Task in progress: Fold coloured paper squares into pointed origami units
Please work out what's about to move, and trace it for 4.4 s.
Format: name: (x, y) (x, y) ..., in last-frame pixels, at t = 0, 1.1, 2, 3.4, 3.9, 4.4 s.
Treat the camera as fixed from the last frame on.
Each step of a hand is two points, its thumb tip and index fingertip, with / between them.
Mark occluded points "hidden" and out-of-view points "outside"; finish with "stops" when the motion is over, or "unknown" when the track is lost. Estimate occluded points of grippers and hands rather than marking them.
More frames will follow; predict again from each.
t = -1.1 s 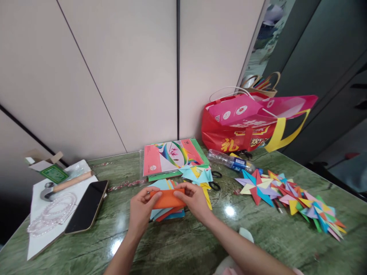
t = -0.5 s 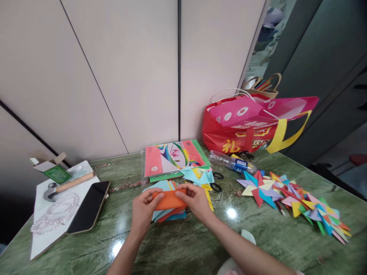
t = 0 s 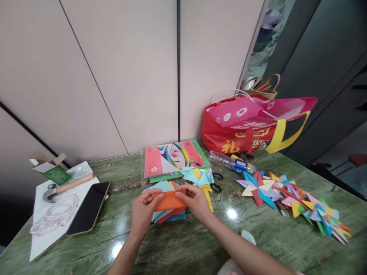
orange paper square: (169, 200) (170, 210) (171, 206) (169, 201) stops
left hand: (164, 195)/(162, 192) (169, 204)/(172, 201) (169, 201)/(171, 196) (166, 197)/(167, 192) stops
right hand: (176, 194)/(176, 192) (173, 201)/(173, 197) (176, 194)/(175, 186) (171, 203)/(174, 196) (172, 205)/(174, 199) (171, 207)/(176, 202)

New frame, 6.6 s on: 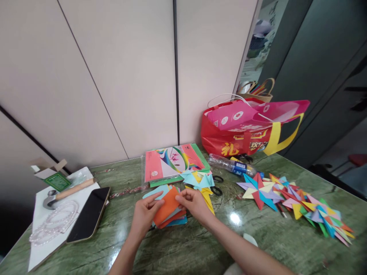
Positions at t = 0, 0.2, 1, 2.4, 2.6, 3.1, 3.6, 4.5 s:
orange paper square: (166, 205) (169, 205) (173, 204) (170, 198) (170, 198) (167, 202) (170, 215) (169, 209)
left hand: (166, 201)/(165, 192) (167, 201)/(167, 194) (169, 200)/(169, 197) (169, 201)/(166, 206) (168, 201)/(165, 205) (164, 200)/(158, 188) (170, 208)/(170, 211) (164, 205)/(163, 209)
right hand: (175, 197)/(179, 201) (172, 206)/(174, 201) (169, 208)/(172, 214) (175, 200)/(179, 203) (175, 198)/(178, 202) (176, 199)/(176, 201) (175, 206)/(172, 209) (181, 201)/(180, 203)

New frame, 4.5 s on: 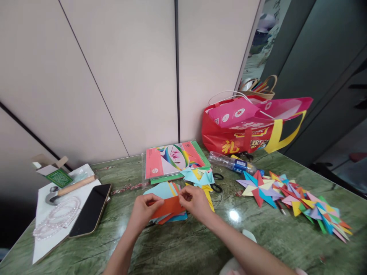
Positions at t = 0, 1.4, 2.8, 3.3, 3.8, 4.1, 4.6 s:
orange paper square: (169, 206) (175, 203) (175, 201) (176, 202) (171, 201) (174, 200) (167, 194)
left hand: (165, 201)/(164, 206) (161, 201)/(163, 203) (168, 207)/(170, 210) (168, 202)/(163, 208) (159, 191)/(159, 199) (171, 201)/(170, 194) (165, 195)/(167, 195)
right hand: (181, 198)/(180, 200) (180, 193)/(179, 193) (181, 192)/(179, 191) (174, 205)/(173, 194) (177, 196)/(176, 189) (179, 190)/(179, 191) (171, 213)/(170, 207)

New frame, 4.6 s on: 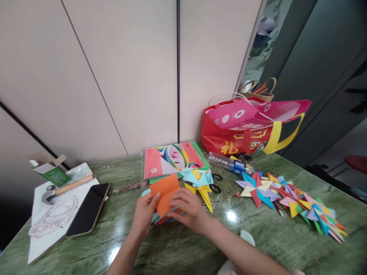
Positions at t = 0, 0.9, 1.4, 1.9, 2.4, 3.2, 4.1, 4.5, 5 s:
orange paper square: (166, 193) (171, 194) (176, 192) (176, 195) (176, 197) (175, 200) (173, 199) (172, 190) (173, 190)
left hand: (164, 194)/(166, 195) (168, 195)/(171, 197) (174, 203)/(175, 193) (171, 199)/(174, 194) (171, 200)/(173, 197) (173, 207)/(176, 201) (173, 205)/(174, 202) (171, 197)/(172, 190) (173, 198)/(174, 194)
right hand: (170, 213)/(169, 207) (168, 218)/(167, 218) (174, 202)/(172, 201) (173, 201)/(180, 181) (173, 204)/(183, 177) (173, 206)/(181, 178) (176, 200)/(185, 176) (172, 202)/(183, 182) (172, 200)/(180, 189)

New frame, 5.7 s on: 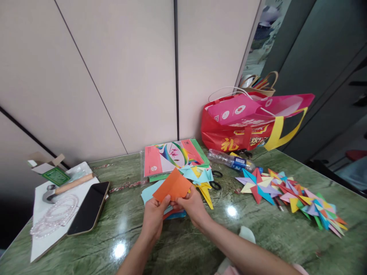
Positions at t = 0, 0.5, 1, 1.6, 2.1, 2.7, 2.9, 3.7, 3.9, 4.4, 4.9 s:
orange paper square: (173, 187) (164, 187) (176, 212) (168, 212) (168, 213) (170, 215) (171, 216) stops
left hand: (174, 196)/(173, 194) (164, 195)/(165, 190) (173, 208)/(172, 207) (166, 194)/(168, 198) (168, 196)/(169, 201) (174, 202)/(172, 208) (174, 202)/(172, 207) (175, 204)/(173, 206) stops
right hand: (175, 199)/(180, 187) (186, 183)/(191, 174) (177, 198)/(172, 190) (175, 203)/(166, 196) (172, 203)/(174, 196) (173, 205)/(175, 196) (173, 207)/(175, 196) (172, 206)/(176, 196) (172, 206)/(175, 196) (173, 201)/(174, 198) (173, 202)/(174, 198)

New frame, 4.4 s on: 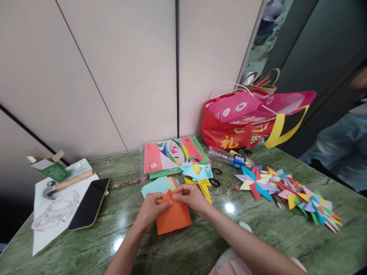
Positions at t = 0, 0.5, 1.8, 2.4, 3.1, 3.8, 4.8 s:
orange paper square: (173, 213) (173, 213) (177, 218) (175, 219) (163, 211) (170, 192) (170, 182)
left hand: (176, 202)/(173, 204) (176, 201)/(173, 203) (179, 208)/(176, 209) (173, 196)/(172, 200) (159, 187)/(156, 194) (165, 194)/(164, 183) (167, 194)/(168, 193)
right hand: (173, 198)/(174, 195) (172, 198)/(174, 195) (173, 191)/(177, 199) (172, 197)/(173, 202) (177, 197)/(176, 200) (179, 191)/(177, 193) (174, 196)/(172, 194)

